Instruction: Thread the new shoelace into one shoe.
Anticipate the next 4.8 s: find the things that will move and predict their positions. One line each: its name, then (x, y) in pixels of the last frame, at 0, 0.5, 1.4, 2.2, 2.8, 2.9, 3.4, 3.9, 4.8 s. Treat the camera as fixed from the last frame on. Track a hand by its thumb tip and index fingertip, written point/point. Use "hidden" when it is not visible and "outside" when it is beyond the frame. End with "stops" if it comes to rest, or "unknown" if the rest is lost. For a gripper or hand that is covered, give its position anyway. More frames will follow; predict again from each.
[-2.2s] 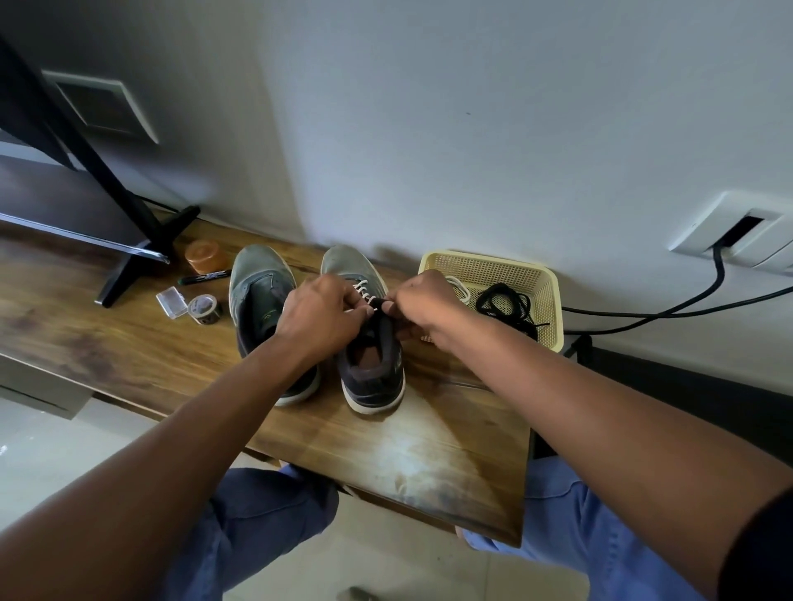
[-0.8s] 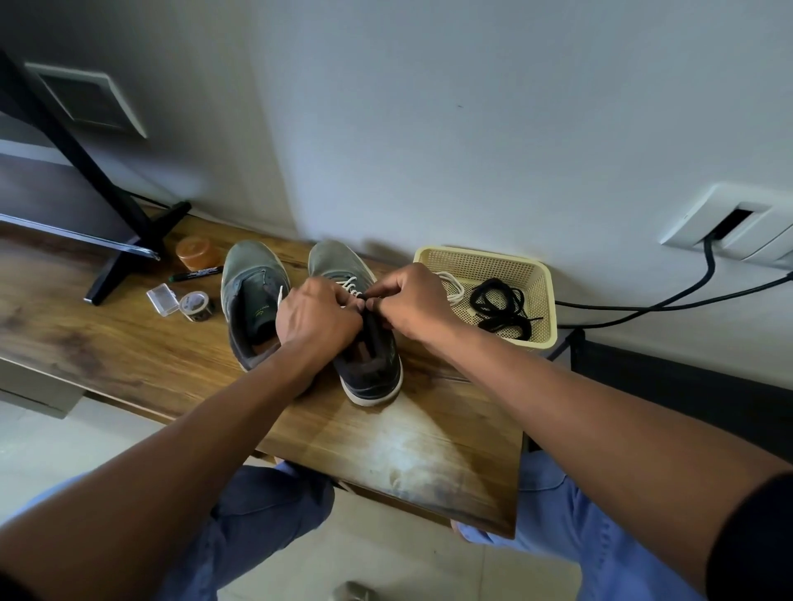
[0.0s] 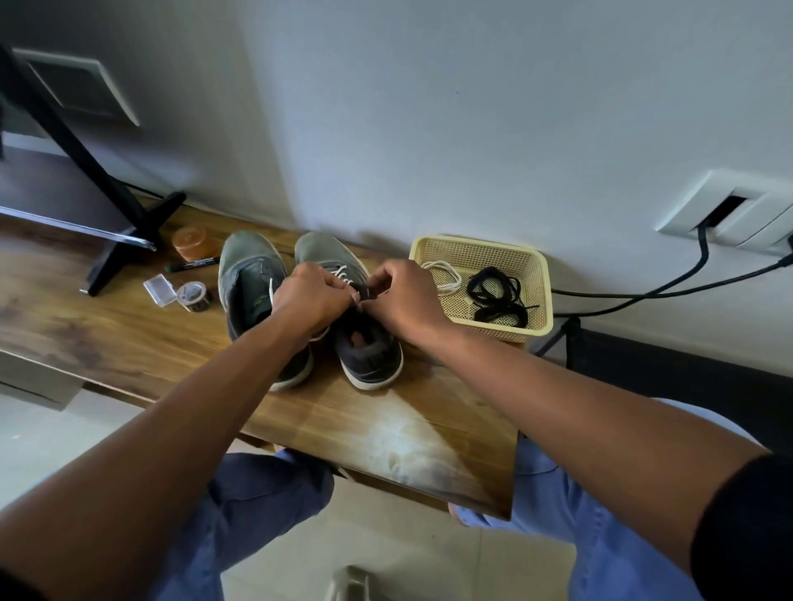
right hand: (360, 303)/(371, 289) (361, 294)/(369, 289) (359, 291)/(362, 284) (373, 299)/(361, 292) (360, 310)/(361, 287) (361, 305)/(363, 286) (354, 295)/(359, 289) (362, 296)/(356, 286) (367, 289)/(356, 278)

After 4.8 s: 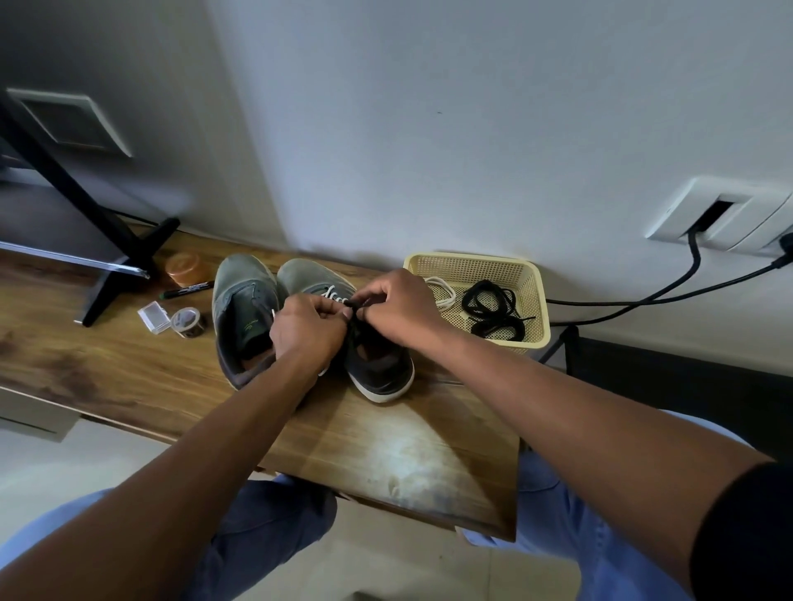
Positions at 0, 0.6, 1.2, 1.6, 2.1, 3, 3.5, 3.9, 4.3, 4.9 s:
white shoelace: (336, 297) (338, 299) (334, 298) (335, 298) (353, 311) (277, 322) (277, 323) (275, 323) (304, 315) (345, 303)
left hand: (345, 306)/(343, 315) (354, 312)/(352, 318) (353, 313)/(352, 313) (356, 311)/(349, 319) (354, 313)/(346, 318) (345, 311)/(352, 309) (344, 317)/(350, 315) (348, 315)/(349, 311) (352, 316)/(355, 302) (344, 309)/(347, 305)
right hand: (361, 313)/(350, 302) (358, 318)/(354, 304) (355, 312)/(350, 306) (356, 317)/(353, 307) (365, 308)/(357, 305) (364, 308)/(357, 305) (362, 312)/(356, 309) (362, 317)/(358, 312) (363, 321)/(372, 323) (355, 319)/(364, 317)

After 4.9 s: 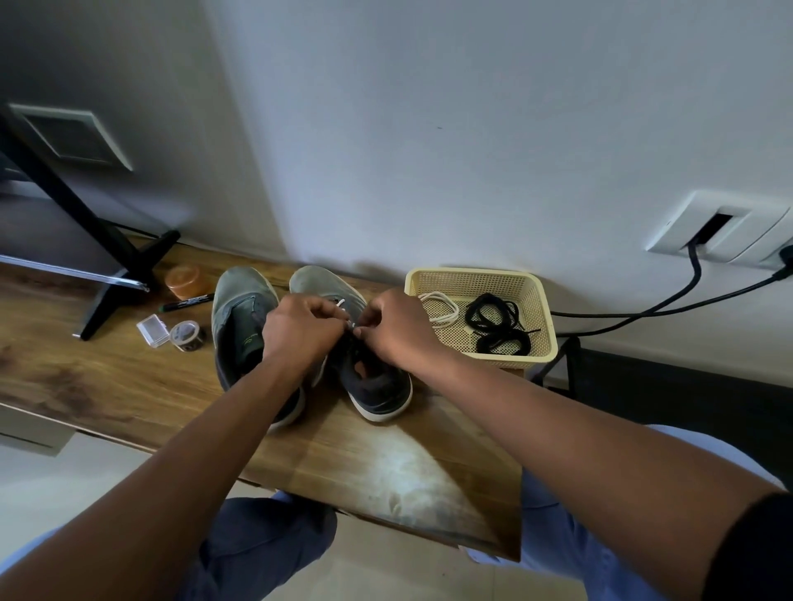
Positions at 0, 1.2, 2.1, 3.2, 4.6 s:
left hand: (344, 320)/(347, 316) (362, 336)/(354, 321) (369, 339)/(354, 319) (354, 336)/(333, 326) (309, 326)/(309, 297)
right hand: (355, 331)/(364, 329) (373, 296)/(366, 303) (378, 292)/(371, 297) (360, 335)/(361, 313) (358, 319)/(365, 306)

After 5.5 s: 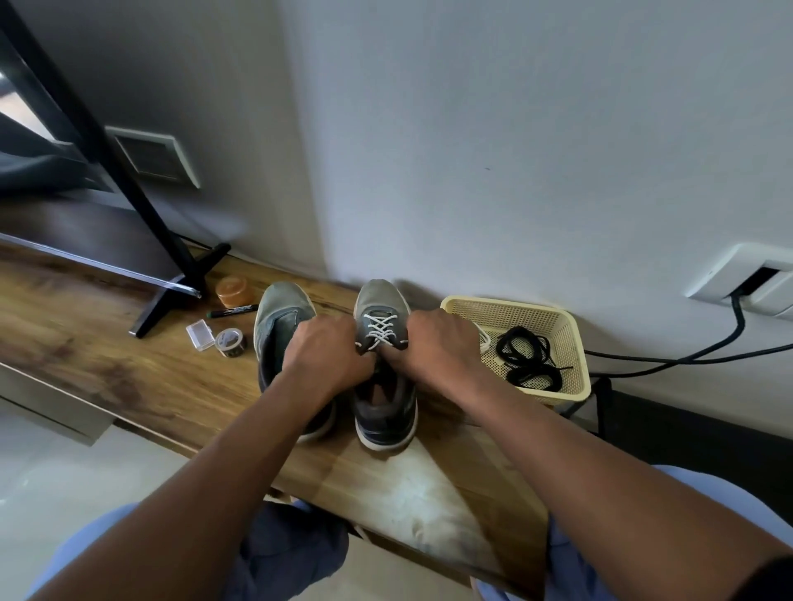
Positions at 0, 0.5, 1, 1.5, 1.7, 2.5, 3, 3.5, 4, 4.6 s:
white shoelace: (380, 330) (380, 339) (382, 329) (381, 326) (380, 325) (383, 315) (387, 313) (387, 308) (386, 316) (369, 361)
left hand: (372, 350)/(349, 346) (349, 264)/(330, 307) (361, 249)/(358, 247) (361, 240)/(360, 238) (361, 238)/(359, 235) (364, 355)/(375, 327) (376, 344)/(373, 314) (385, 325)/(382, 304) (384, 305)/(381, 304) (362, 343)/(359, 330)
right hand: (373, 340)/(409, 335) (385, 288)/(397, 314) (382, 261)/(386, 237) (367, 246)/(366, 249) (363, 246)/(361, 253) (382, 236)/(376, 238) (385, 231)/(379, 236) (386, 226)/(380, 230) (375, 235)/(372, 242) (361, 346)/(362, 346)

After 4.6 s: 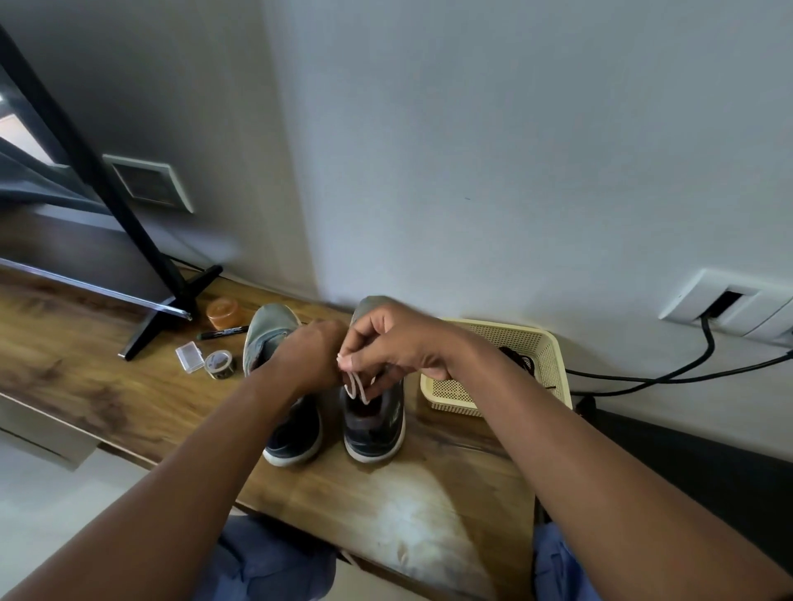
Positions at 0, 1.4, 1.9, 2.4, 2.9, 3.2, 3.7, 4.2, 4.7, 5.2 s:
grey sneaker: (373, 387) (371, 380) (370, 381) (372, 382) (373, 380) (377, 383) (369, 387) (361, 386) (357, 391) (351, 387)
white shoelace: (354, 382) (368, 353) (370, 363) (373, 361) (373, 360) (378, 355) (361, 364) (349, 358) (348, 352) (350, 350)
left hand: (348, 365)/(346, 351) (358, 348)/(368, 347) (363, 347)/(369, 347) (372, 355)/(377, 346) (374, 359)/(362, 355) (374, 360)/(369, 356) (345, 372)/(357, 351) (347, 370)/(333, 363) (337, 350)/(337, 353) (387, 352)/(394, 314)
right hand: (346, 368)/(347, 368) (376, 392)/(372, 395) (377, 346)/(376, 347) (385, 363)/(382, 352) (391, 360)/(381, 346) (385, 366)/(388, 339) (374, 358)/(371, 352) (366, 361)/(361, 357) (359, 367)/(353, 358) (401, 329)/(399, 333)

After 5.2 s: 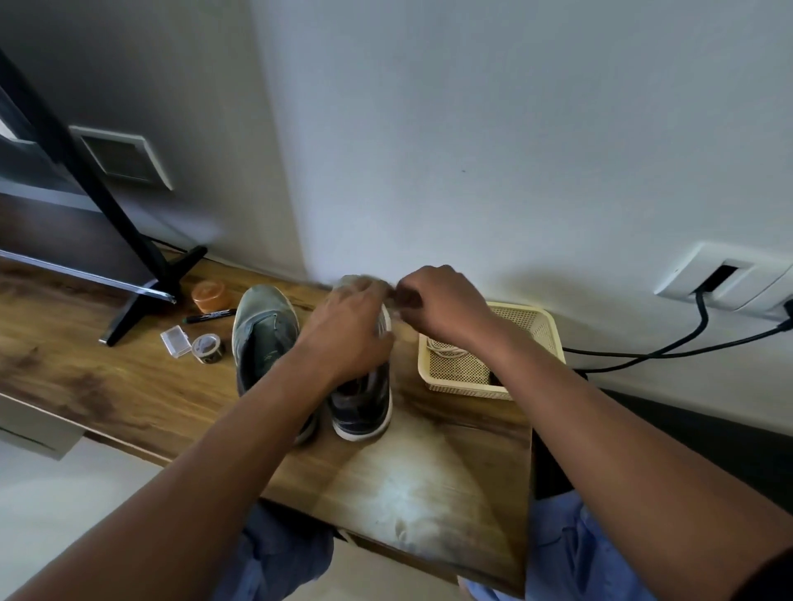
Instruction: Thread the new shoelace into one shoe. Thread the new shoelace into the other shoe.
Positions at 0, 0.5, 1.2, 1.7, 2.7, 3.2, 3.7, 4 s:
grey sneaker: (266, 354) (266, 354) (266, 354) (266, 354) (281, 378) (310, 430) (348, 462) (352, 455)
white shoelace: (446, 347) (450, 337) (430, 299) (265, 332) (245, 430) (305, 500) (366, 571) (367, 527)
left hand: (389, 331)/(395, 292) (442, 390)/(431, 359) (391, 291)/(399, 264) (257, 298)/(259, 306) (263, 367)/(253, 367) (282, 411)/(279, 405) (326, 407)/(305, 401) (323, 400)/(307, 398)
right hand: (403, 308)/(400, 312) (460, 352)/(452, 350) (399, 292)/(399, 289) (304, 269)/(299, 290) (301, 368)/(306, 382) (360, 420)/(361, 421) (342, 390)/(343, 393) (335, 380)/(324, 381)

